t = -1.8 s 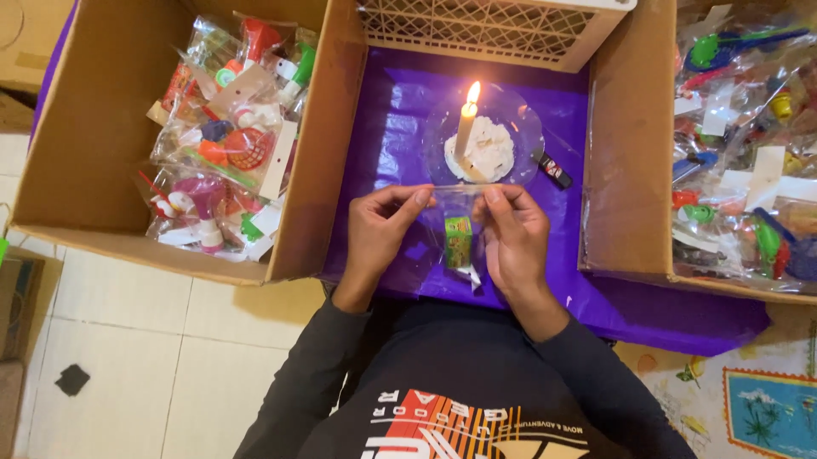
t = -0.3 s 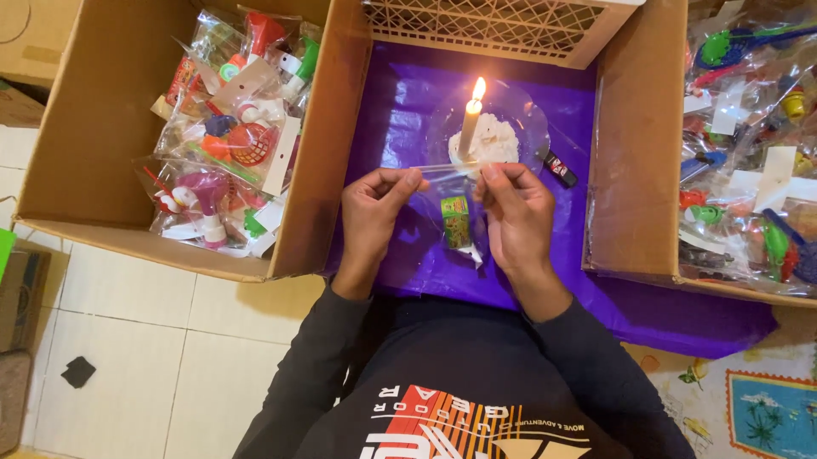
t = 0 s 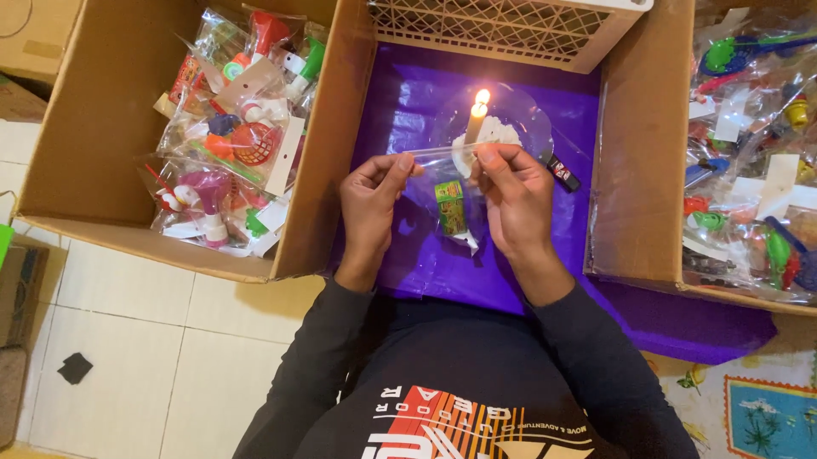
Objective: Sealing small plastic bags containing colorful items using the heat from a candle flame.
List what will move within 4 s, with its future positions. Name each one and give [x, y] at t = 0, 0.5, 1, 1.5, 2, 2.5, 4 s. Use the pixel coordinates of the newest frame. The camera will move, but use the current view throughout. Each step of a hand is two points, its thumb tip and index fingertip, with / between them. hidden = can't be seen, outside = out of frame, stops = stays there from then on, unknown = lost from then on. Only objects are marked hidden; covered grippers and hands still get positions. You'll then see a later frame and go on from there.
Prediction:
clear bag with small green box: [451, 204] [447, 179] [445, 171] [448, 162] [463, 157] [486, 158] [462, 153]
left hand: [412, 157]/[414, 158] [407, 145]/[409, 150] [398, 136]/[402, 150] [401, 128]/[405, 143] [418, 123]/[420, 139] [446, 114]/[447, 131] [420, 113]/[423, 127]
right hand: [484, 149]/[480, 151] [479, 135]/[475, 140] [478, 127]/[483, 147] [480, 116]/[488, 138] [497, 112]/[498, 128] [526, 113]/[522, 125] [503, 111]/[501, 125]

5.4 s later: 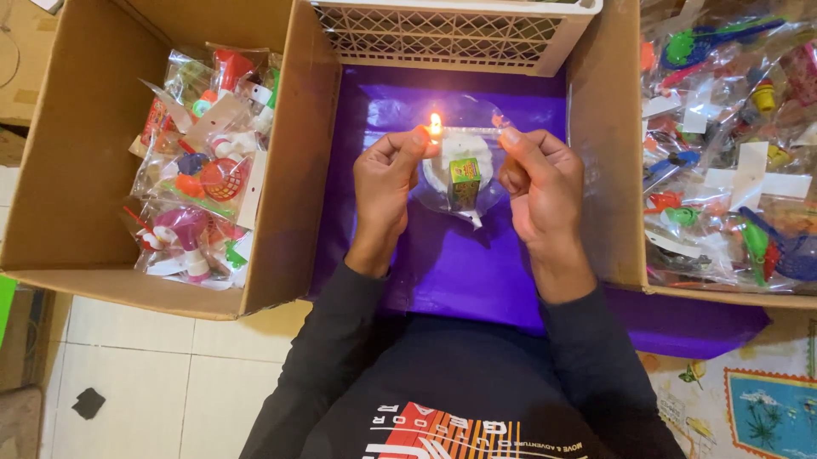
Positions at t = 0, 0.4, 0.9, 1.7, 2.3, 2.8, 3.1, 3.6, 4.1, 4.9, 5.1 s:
clear bag with small green box: [465, 176] [468, 176] [431, 172] [424, 226] [424, 230] [420, 249] [419, 258] [418, 258] [421, 232] [414, 201] [406, 195]
left hand: [426, 129]/[430, 144] [433, 126]/[437, 139] [389, 130]/[395, 145] [406, 197]/[400, 197] [412, 206]/[408, 206] [417, 227]/[411, 224] [427, 236]/[420, 233] [427, 238]/[421, 233] [384, 200]/[387, 200] [365, 176]/[366, 172] [357, 169]/[360, 168]
right hand: [506, 134]/[508, 151] [515, 137]/[515, 153] [467, 130]/[470, 143] [461, 212]/[463, 176] [461, 223]/[465, 173] [436, 256]/[431, 204] [426, 255]/[429, 209] [427, 239]/[428, 204] [459, 223]/[456, 201] [444, 160]/[447, 161] [434, 153]/[439, 155]

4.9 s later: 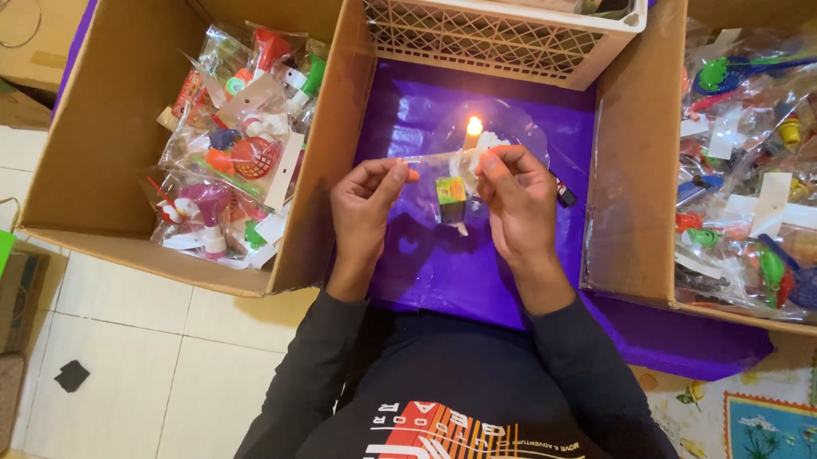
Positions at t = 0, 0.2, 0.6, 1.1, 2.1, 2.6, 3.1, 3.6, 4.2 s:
clear bag with small green box: [451, 195] [443, 189] [444, 181] [455, 178] [501, 182] [511, 190] [482, 181] [446, 172] [484, 179]
left hand: [407, 165]/[406, 162] [397, 158]/[399, 158] [394, 153]/[394, 152] [407, 147]/[406, 146] [471, 132]/[462, 137] [488, 137]/[479, 140] [452, 129]/[445, 131] [405, 129]/[401, 134] [454, 127]/[447, 130]
right hand: [486, 157]/[487, 159] [477, 150]/[480, 153] [471, 138]/[477, 141] [485, 134]/[491, 136] [547, 144]/[547, 147] [561, 158]/[561, 160] [526, 144]/[527, 147] [485, 132]/[487, 134] [528, 140]/[530, 144]

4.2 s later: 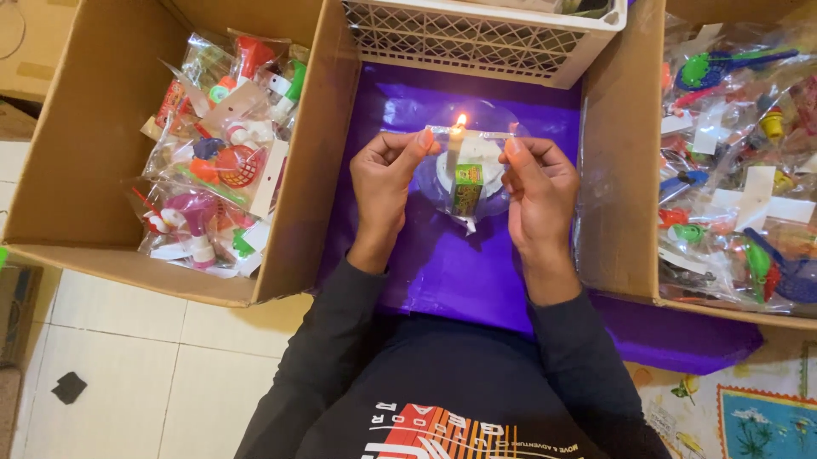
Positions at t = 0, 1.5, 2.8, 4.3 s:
clear bag with small green box: [467, 182] [432, 239] [419, 293] [452, 273]
left hand: [434, 132]/[428, 134] [428, 205]/[416, 201] [451, 255]/[449, 248] [446, 242]/[446, 231]
right hand: [509, 142]/[512, 146] [449, 208]/[456, 201] [448, 271]/[449, 255] [476, 248]/[477, 232]

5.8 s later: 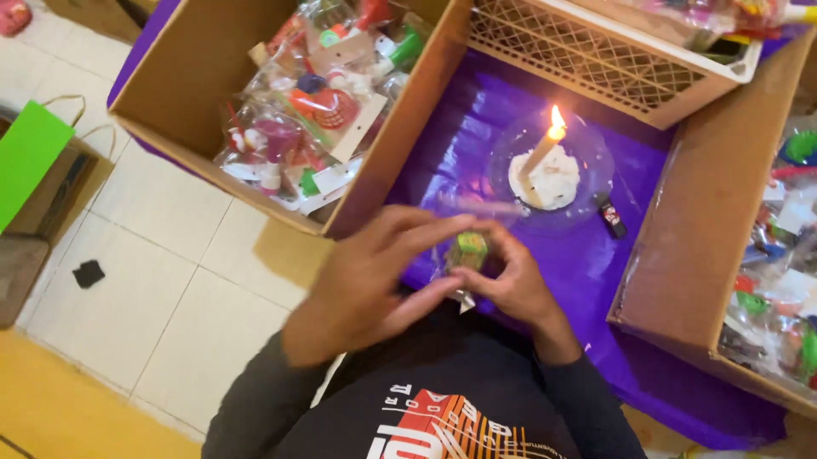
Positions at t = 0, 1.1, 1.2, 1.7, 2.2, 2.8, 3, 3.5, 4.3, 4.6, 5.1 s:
clear bag with small green box: [468, 251] hidden hidden [314, 183] stops
clear bag with blue toy scoop: [804, 354] [804, 354] [804, 354] [804, 354] [804, 354] outside outside [664, 322] [544, 306] [521, 311] [518, 312]
left hand: [459, 283]/[464, 219] [311, 183]/[310, 208] [320, 183]/[319, 190] [611, 372]/[621, 356] [777, 392]/outside [782, 386]/outside outside [772, 266]/[741, 279] [578, 276]/[581, 248] [544, 264]/[556, 213] [536, 257]/[542, 249]
right hand: [455, 271]/[461, 230] [360, 184]/[345, 151] [407, 213]/[396, 176] outside outside outside outside [796, 279]/outside [623, 268]/[624, 241] [565, 257]/[568, 236] [561, 263]/[561, 255]

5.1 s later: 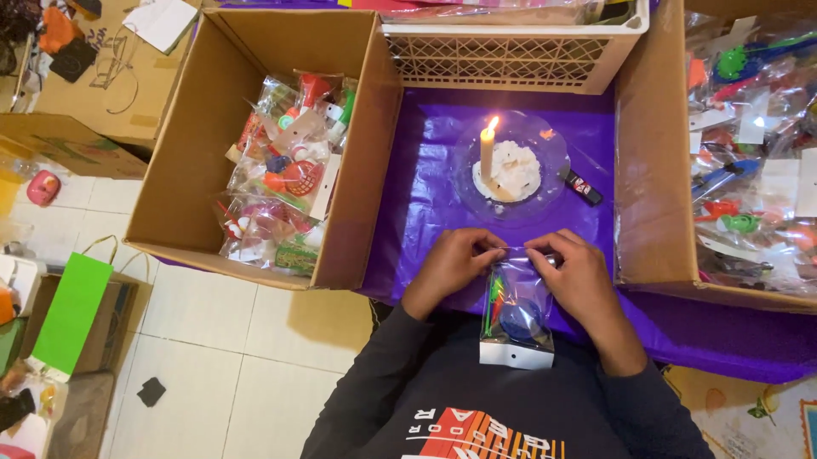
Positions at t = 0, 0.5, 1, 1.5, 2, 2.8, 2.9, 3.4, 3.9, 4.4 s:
left hand: [503, 255]/[507, 246] [504, 253]/[509, 242] [502, 250]/[511, 240] [500, 242]/[510, 243] [496, 245]/[505, 244] [492, 257]/[503, 248] [490, 266]/[502, 254] [487, 267]/[507, 247] [484, 265]/[521, 245] [484, 271]/[518, 249]
right hand: [528, 253]/[526, 246] [534, 257]/[532, 247] [537, 254]/[537, 245] [541, 249]/[535, 241] [545, 256]/[535, 251] [539, 262]/[535, 262] [540, 262]/[534, 260] [541, 264]/[519, 249] [564, 278]/[533, 256] [568, 276]/[536, 254]

